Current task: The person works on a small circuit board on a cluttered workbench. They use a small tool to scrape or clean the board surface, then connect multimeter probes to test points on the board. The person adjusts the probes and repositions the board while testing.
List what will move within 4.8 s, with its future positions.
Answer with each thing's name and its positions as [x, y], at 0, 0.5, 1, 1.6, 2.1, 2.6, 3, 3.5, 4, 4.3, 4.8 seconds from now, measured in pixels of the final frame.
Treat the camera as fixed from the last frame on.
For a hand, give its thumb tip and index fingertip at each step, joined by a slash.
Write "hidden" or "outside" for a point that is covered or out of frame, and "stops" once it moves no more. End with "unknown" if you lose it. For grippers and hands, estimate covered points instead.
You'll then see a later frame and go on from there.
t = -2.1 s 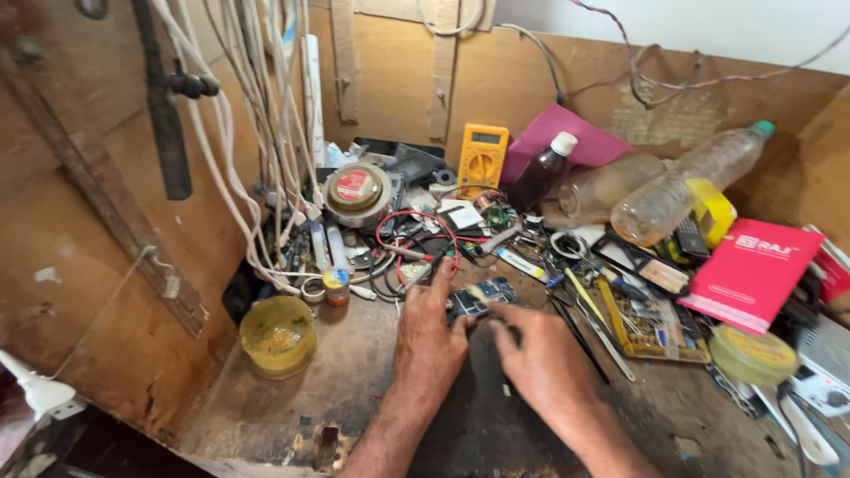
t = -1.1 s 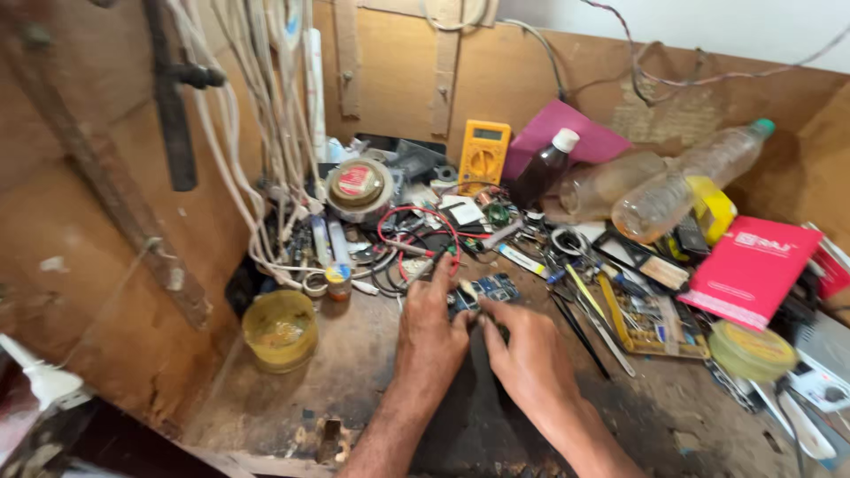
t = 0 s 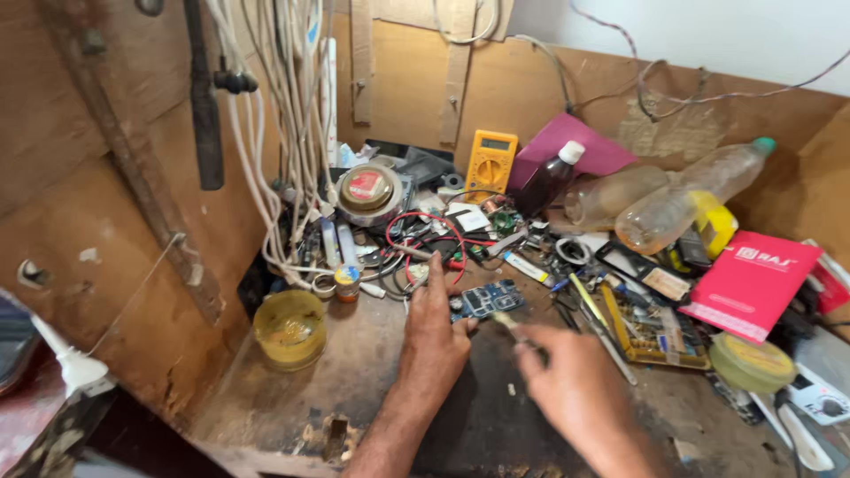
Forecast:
green-handled cleaning brush: [523, 339] [501, 332] [490, 320] [496, 313] [495, 312] [495, 306] [482, 308] [485, 310] [490, 305] [492, 307] [518, 328]
right hand: [516, 348]/[521, 329] [501, 339]/[494, 318] [490, 322]/[487, 304] [490, 321]/[487, 305] [495, 322]/[489, 308] [494, 315]/[495, 295] [483, 318]/[483, 295] [483, 318]/[480, 295] [487, 313]/[485, 296] [492, 315]/[492, 297] [509, 336]/[503, 317]

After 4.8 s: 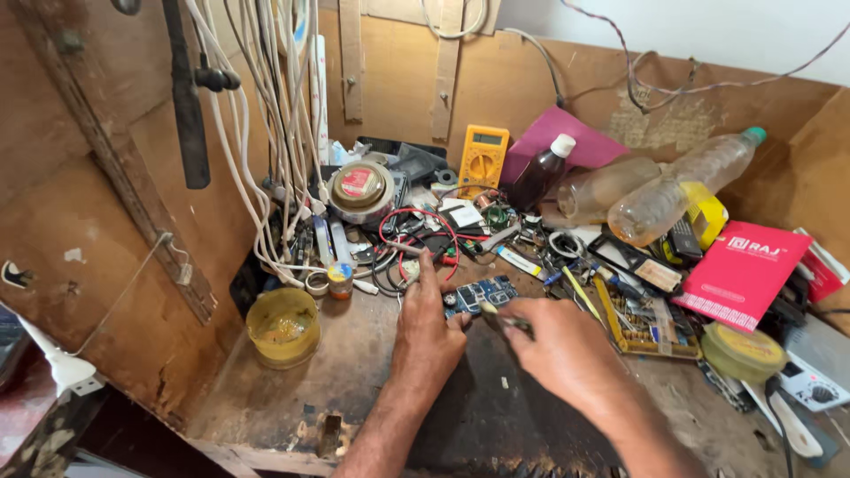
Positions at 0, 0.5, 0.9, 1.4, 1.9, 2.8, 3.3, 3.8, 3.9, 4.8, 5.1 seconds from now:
green-handled cleaning brush: [513, 323] [500, 320] [491, 312] [485, 303] [498, 308] [536, 311] [515, 327] [486, 307] [495, 312] [482, 310] [486, 305]
right hand: [504, 330]/[498, 311] [496, 327]/[493, 312] [487, 313]/[484, 292] [492, 313]/[487, 293] [500, 313]/[499, 298] [527, 321]/[530, 310] [507, 331]/[506, 316] [486, 309]/[483, 290] [484, 312]/[483, 294] [483, 315]/[479, 297] [478, 308]/[476, 289]

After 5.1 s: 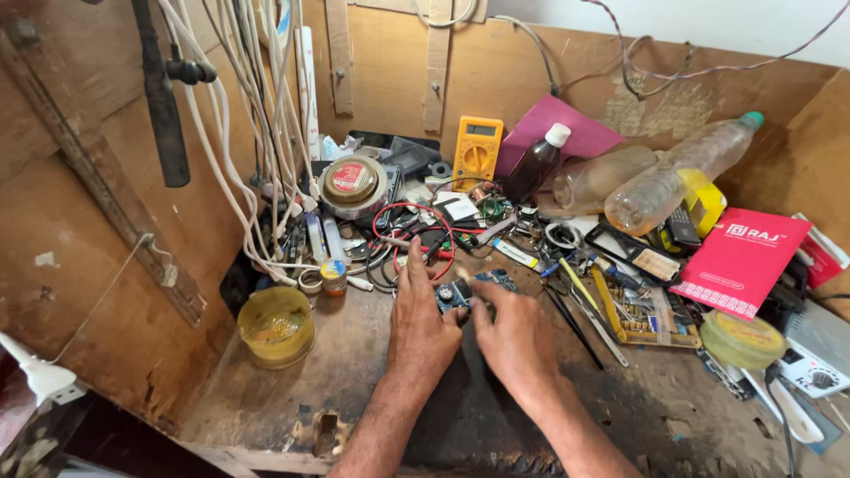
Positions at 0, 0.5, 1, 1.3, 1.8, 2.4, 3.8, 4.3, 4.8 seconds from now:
green-handled cleaning brush: [479, 297] [478, 290] [498, 307] [523, 308] [506, 317] [543, 314] [540, 304] [499, 304] [496, 300]
left hand: [461, 313]/[411, 239] [458, 310]/[411, 236] [460, 309]/[415, 235] [459, 310]/[418, 238] [460, 311]/[424, 242] [472, 312]/[441, 244] stops
right hand: [471, 300]/[469, 281] [473, 300]/[470, 282] [494, 316]/[490, 297] [521, 317]/[520, 297] [506, 318]/[504, 297] [534, 312]/[535, 293] [534, 313]/[534, 297] [496, 303]/[495, 284] [489, 297]/[490, 279]

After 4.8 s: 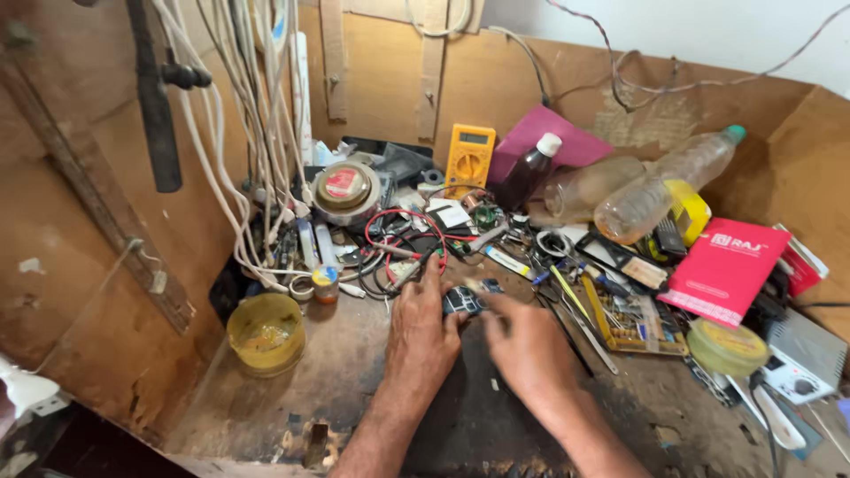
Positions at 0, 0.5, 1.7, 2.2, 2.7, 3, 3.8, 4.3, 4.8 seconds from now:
blue circuit board: [467, 297] [473, 294] [480, 297] [486, 300] [484, 299] [489, 299] [503, 275] [477, 270] [473, 271]
green-handled cleaning brush: [493, 308] [489, 322] [547, 284] [549, 286] [546, 288] [557, 287] [570, 290] [543, 286] [536, 284]
left hand: [461, 312]/[434, 249] [462, 316]/[428, 249] [462, 313]/[444, 259] [454, 309]/[446, 261] [455, 310]/[449, 259] [463, 311]/[445, 257] [486, 278]/[478, 276] [462, 258]/[458, 251] [459, 255]/[451, 246]
right hand: [486, 306]/[487, 288] [487, 328]/[484, 303] [513, 293]/[522, 295] [509, 298]/[515, 290] [507, 297]/[514, 288] [516, 297]/[524, 291] [532, 293]/[536, 282] [515, 296]/[507, 291] [508, 297]/[502, 296]

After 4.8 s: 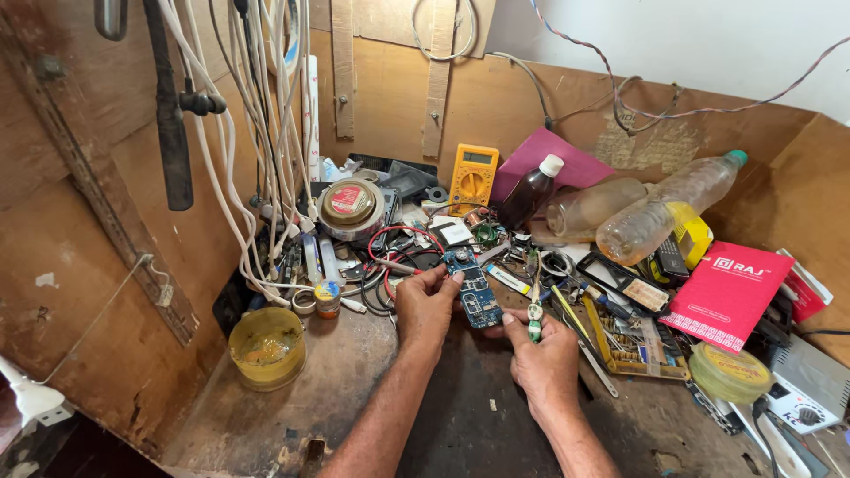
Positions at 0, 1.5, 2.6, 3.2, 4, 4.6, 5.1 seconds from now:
blue circuit board: [473, 289] [473, 291] [479, 291] [461, 318] [466, 332] stops
green-handled cleaning brush: [535, 304] [536, 306] [543, 307] [549, 310] [542, 310] [589, 357] [589, 357]
red multimeter probe: [402, 268] [402, 268] [402, 268] [402, 268] hidden hidden [425, 271]
left hand: [460, 274]/[452, 264] [460, 278]/[452, 269] [461, 279]/[443, 261] [451, 328]/[428, 294] [447, 288]/[427, 280] [439, 306]/[446, 288] [409, 288]/[410, 266]
right hand: [508, 317]/[502, 315] [506, 318]/[501, 316] [506, 321]/[510, 308] [523, 309]/[513, 322] [537, 319]/[553, 312] [470, 323]/[474, 281] [479, 317]/[474, 296]

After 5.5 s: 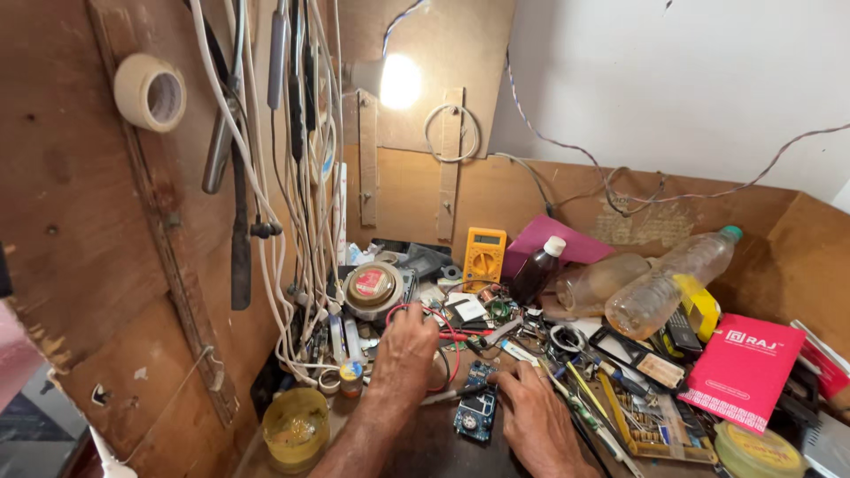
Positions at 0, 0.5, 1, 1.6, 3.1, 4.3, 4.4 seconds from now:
red multimeter probe: [449, 335] [485, 373] [494, 379] [463, 374] [519, 348] [525, 357] [527, 357]
grey-black multimeter probe: [444, 396] [446, 384] [448, 372] [442, 377] [448, 355] [444, 347] [446, 346]
left hand: [416, 349]/[425, 338] [466, 351]/[465, 333] [470, 368]/[464, 367] [481, 379]/[473, 392] [458, 358]/[452, 376] [452, 355]/[456, 371] [452, 357]/[457, 366]
right hand: [503, 393]/[493, 374] [494, 381]/[494, 373] [502, 378]/[493, 378] [482, 409]/[475, 393] [515, 366]/[517, 370] [521, 379]/[518, 383] [521, 379]/[518, 383]

